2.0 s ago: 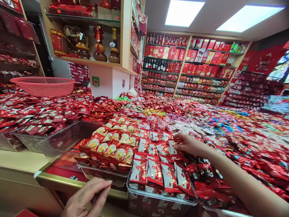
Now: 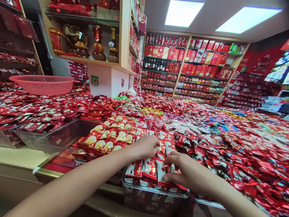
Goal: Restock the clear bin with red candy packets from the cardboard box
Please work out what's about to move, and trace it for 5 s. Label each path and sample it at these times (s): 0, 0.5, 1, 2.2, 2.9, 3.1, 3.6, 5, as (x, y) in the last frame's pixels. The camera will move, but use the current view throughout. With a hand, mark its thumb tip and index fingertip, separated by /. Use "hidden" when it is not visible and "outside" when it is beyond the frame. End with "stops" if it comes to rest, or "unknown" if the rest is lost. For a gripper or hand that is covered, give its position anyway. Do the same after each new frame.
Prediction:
left hand: (158, 149)/(159, 151) (156, 154)/(159, 157) (155, 154)/(157, 158) (161, 154)/(162, 147) (162, 148)/(162, 147) (160, 152)/(163, 150) (155, 135)/(158, 133) (156, 139)/(162, 137)
right hand: (166, 175)/(165, 168) (166, 180)/(161, 164) (167, 178)/(160, 162) (175, 178)/(173, 174) (168, 181)/(159, 164) (168, 183)/(159, 165) (168, 184)/(159, 168) (175, 152)/(178, 150)

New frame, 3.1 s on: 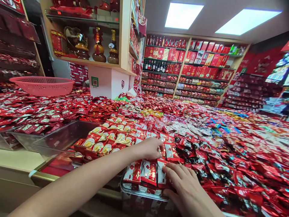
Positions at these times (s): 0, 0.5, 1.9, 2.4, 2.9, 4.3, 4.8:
small bunch of red and white candy packets: hidden hidden (160, 138) (162, 146) (144, 156) (138, 166) (121, 169)
left hand: (160, 155)/(163, 153) (155, 137)/(158, 136) (156, 142)/(162, 139) (173, 136)/(173, 142) (161, 145)/(160, 138) (156, 157)/(155, 155) (137, 154)/(139, 145)
right hand: (168, 189)/(160, 169) (168, 189)/(159, 172) (176, 155)/(179, 153) (180, 146)/(179, 149) (175, 158)/(171, 162) (170, 151)/(166, 152) (170, 154)/(171, 155)

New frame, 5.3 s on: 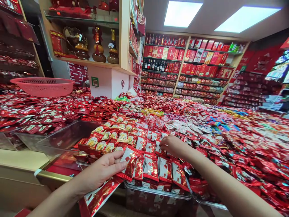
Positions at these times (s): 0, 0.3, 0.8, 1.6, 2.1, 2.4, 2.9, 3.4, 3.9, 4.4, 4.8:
red and white candy packet: (171, 151) (171, 151) (171, 138) (165, 150) (165, 151) (165, 152) (172, 149) (173, 149) (171, 148) (169, 144) (170, 148)
small bunch of red and white candy packets: (113, 181) (116, 179) (132, 179) (110, 201) (121, 185) (139, 150) (162, 148) (162, 150) (161, 148) stops
left hand: (129, 163)/(136, 151) (132, 159)/(137, 147) (152, 148)/(149, 135) (127, 171)/(130, 162) (133, 152)/(133, 145) (146, 129)/(147, 128) (167, 133)/(165, 132) (163, 144)/(164, 140) (166, 141)/(163, 142) (160, 157)/(164, 142) (160, 154)/(160, 146)

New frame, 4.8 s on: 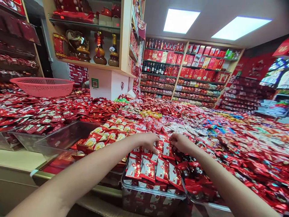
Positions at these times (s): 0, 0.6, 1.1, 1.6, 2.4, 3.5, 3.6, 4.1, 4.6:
left hand: (157, 156)/(157, 148) (155, 161)/(160, 148) (159, 146)/(156, 145) (161, 142)/(160, 143) (158, 143)/(158, 140) (156, 144)/(158, 142) stops
right hand: (172, 143)/(170, 143) (171, 145)/(170, 145) (174, 145)/(172, 145) (172, 145)/(171, 145) (174, 145)/(170, 143) (173, 147)/(169, 144) (173, 147)/(170, 146) (174, 147)/(172, 146) (175, 149)/(172, 150)

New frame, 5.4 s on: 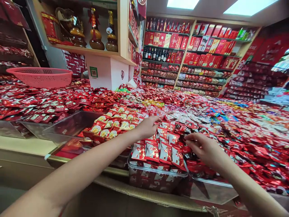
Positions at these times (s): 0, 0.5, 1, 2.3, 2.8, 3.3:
red and white candy packet: hidden hidden hidden hidden (159, 127) (149, 134)
red and white candy packet: hidden outside hidden (137, 216) hidden hidden
left hand: (156, 127)/(162, 124) outside unknown

